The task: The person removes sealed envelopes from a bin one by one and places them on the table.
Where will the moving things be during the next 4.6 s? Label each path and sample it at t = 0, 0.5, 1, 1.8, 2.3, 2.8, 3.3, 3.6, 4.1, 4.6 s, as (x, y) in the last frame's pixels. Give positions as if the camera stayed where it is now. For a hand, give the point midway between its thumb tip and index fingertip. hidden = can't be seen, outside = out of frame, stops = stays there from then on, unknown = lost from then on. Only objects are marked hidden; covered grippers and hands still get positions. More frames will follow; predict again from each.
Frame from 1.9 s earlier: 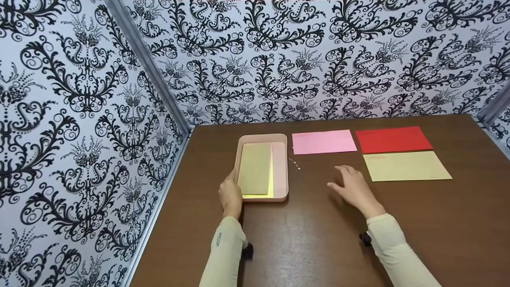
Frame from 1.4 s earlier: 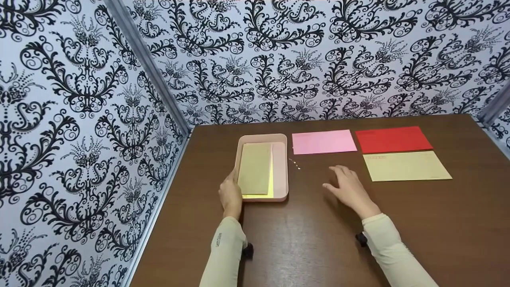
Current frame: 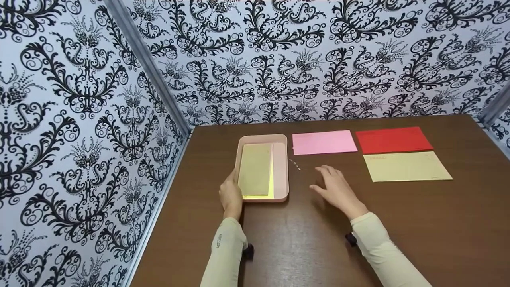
right hand: (316, 179) (311, 181) (306, 183) (299, 185) (295, 186) (290, 189) (283, 191) (278, 192) (271, 187) (268, 185)

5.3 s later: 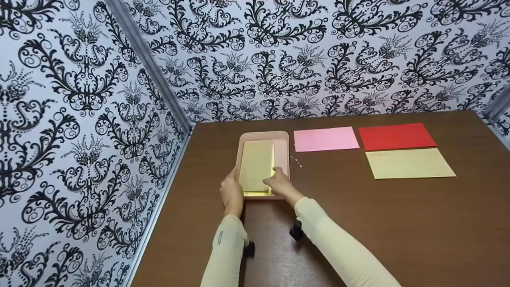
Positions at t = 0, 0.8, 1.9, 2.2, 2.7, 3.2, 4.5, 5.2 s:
tan envelope: (256, 166) (255, 165) (253, 165) (254, 165) (253, 164) (255, 161) (263, 154) (269, 146)
right hand: (270, 177) (267, 178) (268, 182) (269, 183) (268, 181) (268, 180) (274, 175) (280, 171)

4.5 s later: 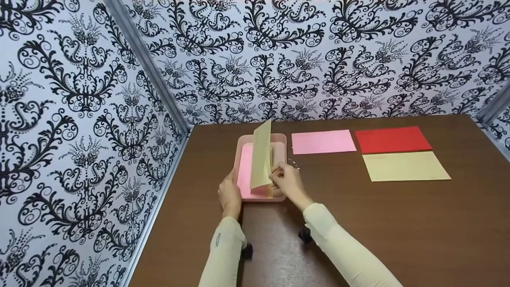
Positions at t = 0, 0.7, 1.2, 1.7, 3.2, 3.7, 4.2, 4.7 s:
tan envelope: (261, 156) (268, 148) (276, 146) (282, 144) (319, 146) (326, 151) (328, 159) (341, 169)
right hand: (272, 177) (279, 173) (286, 171) (293, 169) (326, 173) (332, 178) (334, 185) (335, 193)

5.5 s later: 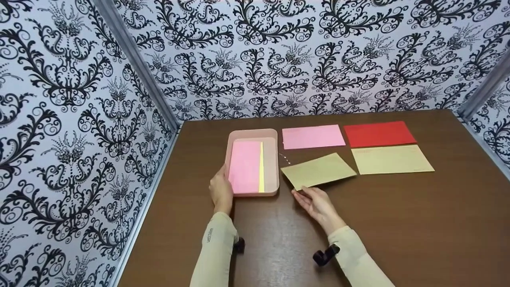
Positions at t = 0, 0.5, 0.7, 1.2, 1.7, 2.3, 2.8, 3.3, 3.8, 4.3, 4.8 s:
right hand: (304, 190) (298, 180) (297, 177) (295, 173) (296, 173) (300, 173) (301, 173) (296, 168) (293, 167) (290, 166) (283, 167)

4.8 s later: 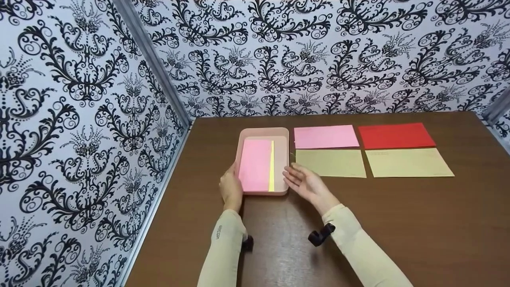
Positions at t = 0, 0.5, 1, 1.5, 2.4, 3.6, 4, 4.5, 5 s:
right hand: (294, 167) (285, 168) (279, 169) (276, 170) (274, 170) stops

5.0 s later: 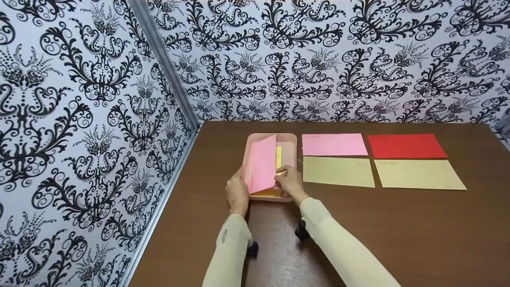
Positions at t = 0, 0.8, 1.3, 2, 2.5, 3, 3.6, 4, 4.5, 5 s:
pink envelope: (262, 164) (270, 160) (278, 158) (295, 158) (305, 159) (316, 164) (325, 172) (339, 176) (355, 180) (392, 183)
right hand: (277, 178) (284, 174) (294, 174) (313, 177) (323, 180) (333, 188) (340, 198) (353, 202) (369, 207) (401, 212)

